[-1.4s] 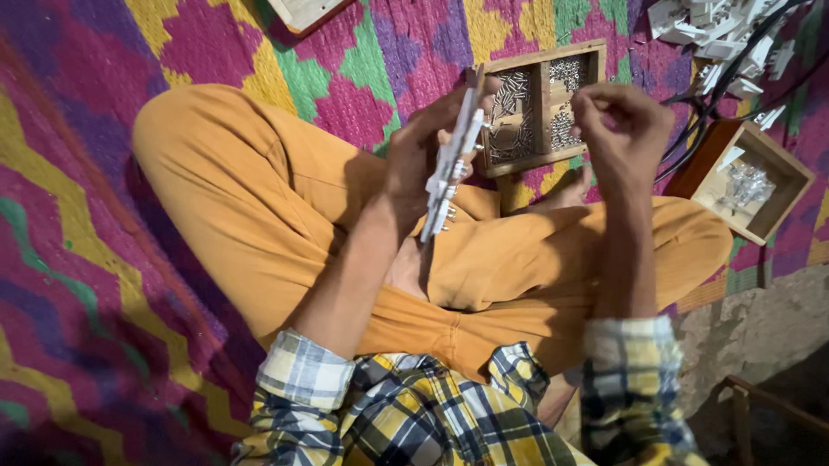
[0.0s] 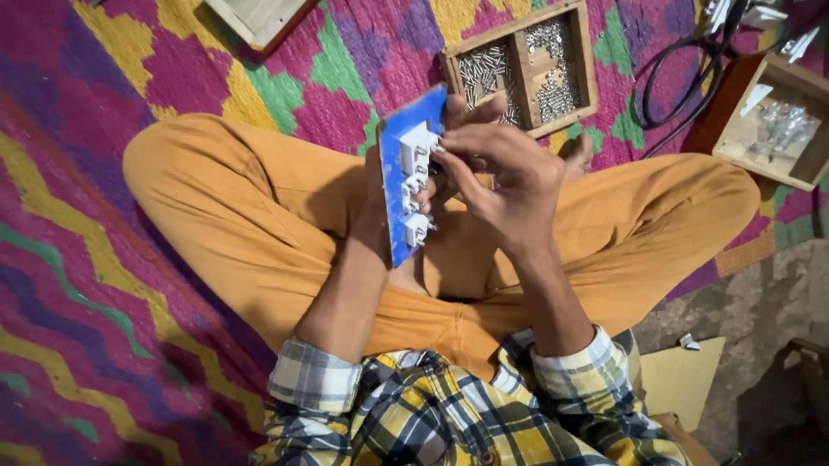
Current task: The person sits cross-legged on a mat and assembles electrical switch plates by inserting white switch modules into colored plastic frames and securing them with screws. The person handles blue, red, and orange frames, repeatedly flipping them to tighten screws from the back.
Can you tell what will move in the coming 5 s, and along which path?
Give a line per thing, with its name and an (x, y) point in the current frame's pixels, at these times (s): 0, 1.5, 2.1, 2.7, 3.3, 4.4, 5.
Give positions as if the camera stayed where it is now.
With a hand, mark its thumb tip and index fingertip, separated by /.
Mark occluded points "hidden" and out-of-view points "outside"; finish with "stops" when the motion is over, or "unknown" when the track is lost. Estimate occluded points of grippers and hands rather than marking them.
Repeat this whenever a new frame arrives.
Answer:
blue switch plate with white modules: (411, 175) (424, 184) (415, 178) (408, 188) (417, 178) (455, 134) (459, 130)
left hand: (411, 117)/(468, 114) (417, 116)/(474, 118) (427, 113)/(484, 119) (427, 112)/(480, 121) (418, 110)/(463, 120) (462, 121)/(445, 97) (463, 120)/(442, 94)
right hand: (444, 156)/(448, 138) (461, 156)/(459, 143) (440, 173)/(447, 151) (433, 190)/(439, 157) (466, 146)/(464, 129) (509, 125)/(519, 125) (495, 115)/(498, 96)

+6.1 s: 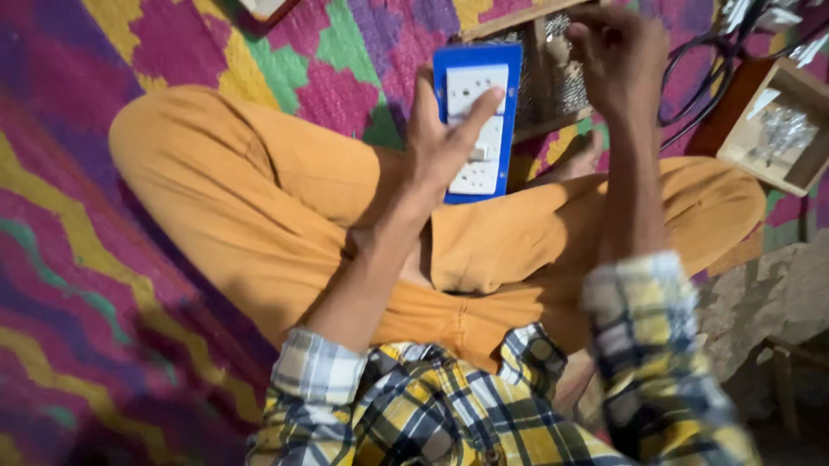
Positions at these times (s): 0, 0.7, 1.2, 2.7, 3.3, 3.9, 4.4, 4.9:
blue switch plate with white modules: (475, 123) (459, 142) (468, 147) (480, 163) (472, 144) (467, 77) stops
left hand: (494, 97)/(462, 75) (461, 88)/(511, 61) (472, 92)/(516, 71) (480, 75)/(491, 110) (482, 82)/(486, 106) (475, 87)/(434, 22) stops
right hand: (563, 43)/(557, 27) (533, 103)/(533, 98) (517, 106)/(518, 96) (525, 112)/(527, 103) (553, 58)/(554, 54) (514, 98)/(516, 81) (507, 83)/(513, 66) (482, 102)/(484, 83)

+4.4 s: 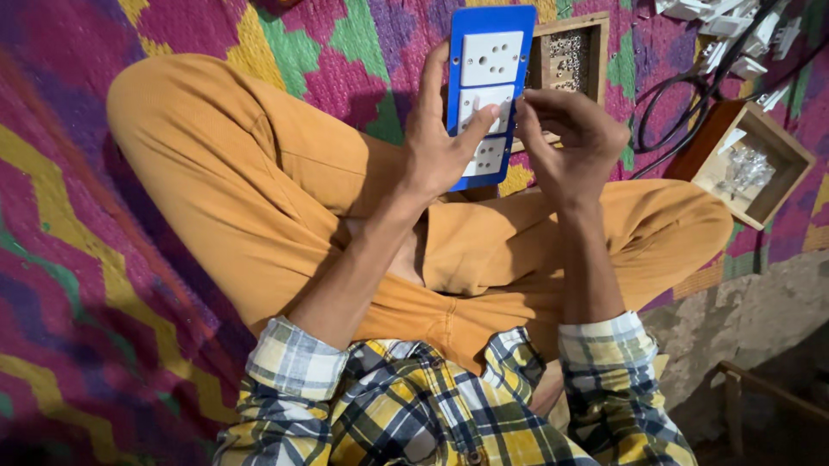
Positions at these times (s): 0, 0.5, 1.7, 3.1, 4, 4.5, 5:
blue switch plate with white modules: (487, 98) (485, 99) (482, 130) (475, 125) (477, 112) (478, 92) (503, 89)
left hand: (491, 109)/(454, 43) (488, 110)/(457, 47) (474, 109)/(508, 98) (474, 106)/(507, 114) (474, 103)/(495, 82) (498, 120)/(438, 39) (500, 126)/(468, 56)
right hand: (523, 108)/(531, 93) (497, 124)/(502, 106) (510, 129)/(511, 125) (517, 113)/(516, 108) (521, 129)/(519, 109) (538, 123)/(533, 119) (519, 120)/(525, 120)

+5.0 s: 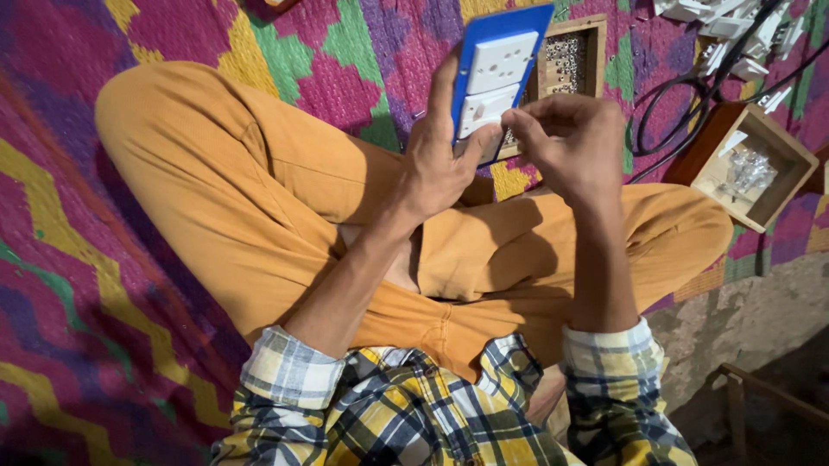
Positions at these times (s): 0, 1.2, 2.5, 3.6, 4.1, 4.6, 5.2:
blue switch plate with white modules: (497, 85) (477, 116) (462, 120) (448, 47) (462, 55) (455, 43) (437, 50)
left hand: (495, 123)/(462, 52) (455, 121)/(495, 89) (455, 113)/(502, 90) (477, 101)/(417, 40) (482, 109)/(447, 53) (472, 102)/(436, 41) (472, 100)/(397, 40)
right hand: (515, 117)/(520, 117) (503, 133)/(534, 110) (502, 123)/(503, 119) (548, 101)/(550, 86) (511, 106)/(520, 97) (487, 131)/(485, 103) (575, 77)/(569, 59)

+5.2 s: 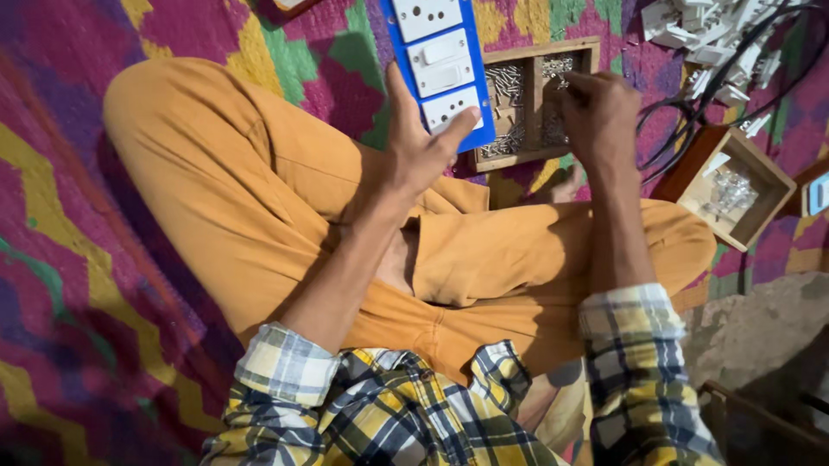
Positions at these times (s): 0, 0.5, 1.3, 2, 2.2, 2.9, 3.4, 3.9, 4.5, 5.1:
blue switch plate with white modules: (440, 61) (472, 75) (482, 82) (487, 96) (480, 89) (482, 87) outside outside outside outside
long wooden switch box: hidden hidden hidden hidden hidden hidden hidden hidden outside (420, 23)
left hand: (472, 109)/(402, 51) (438, 117)/(468, 84) (450, 123)/(480, 94) (449, 122)/(487, 108) (450, 120)/(484, 108) (446, 112)/(483, 124) (349, 4)/outside outside outside (406, 65)/outside
right hand: (569, 92)/(564, 75) (505, 136)/(507, 125) (489, 128)/(492, 121) (505, 138)/(490, 124) (509, 138)/(490, 115) (495, 136)/(491, 126) outside outside outside (530, 5)/outside

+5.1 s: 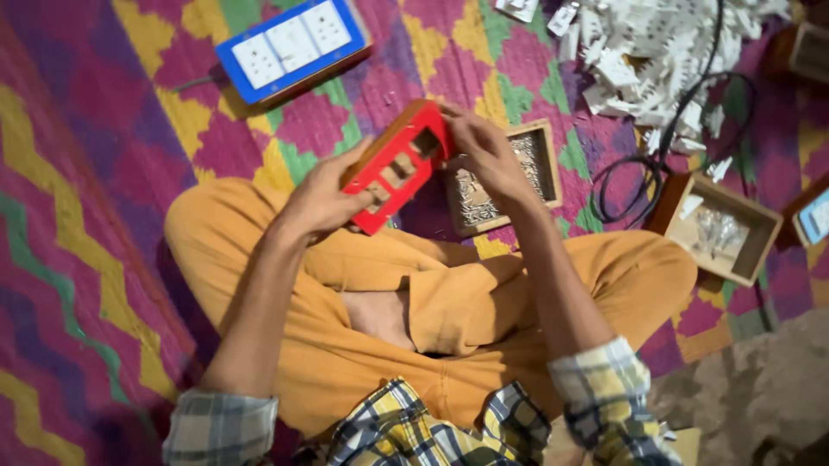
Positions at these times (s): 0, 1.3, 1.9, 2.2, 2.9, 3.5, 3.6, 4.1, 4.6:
red plastic switch frame: (395, 168) (371, 208) (375, 182) (296, 108) (424, 174) (412, 174) (415, 176) (438, 188) (437, 196)
long wooden switch box: (386, 153) (362, 203) (353, 165) (360, 168) (332, 194) stops
white socket module: hidden (505, 140) (426, 139) (433, 140) (397, 197) (387, 194) (392, 197) (407, 209) (410, 215)
left hand: (365, 192)/(365, 140) (323, 198)/(337, 171) (338, 187)/(335, 187) (301, 163)/(298, 150) (385, 195)/(380, 181) (371, 194)/(378, 171) (378, 195)/(384, 172) (402, 206)/(402, 184) (404, 210)/(405, 194)
right hand: (455, 131)/(453, 100) (531, 141)/(542, 127) (435, 142)/(439, 138) (439, 142)/(454, 129) (428, 203)/(438, 196) (467, 211)/(467, 203) (459, 207)/(461, 199) (412, 200)/(413, 191) (413, 203)/(420, 196)

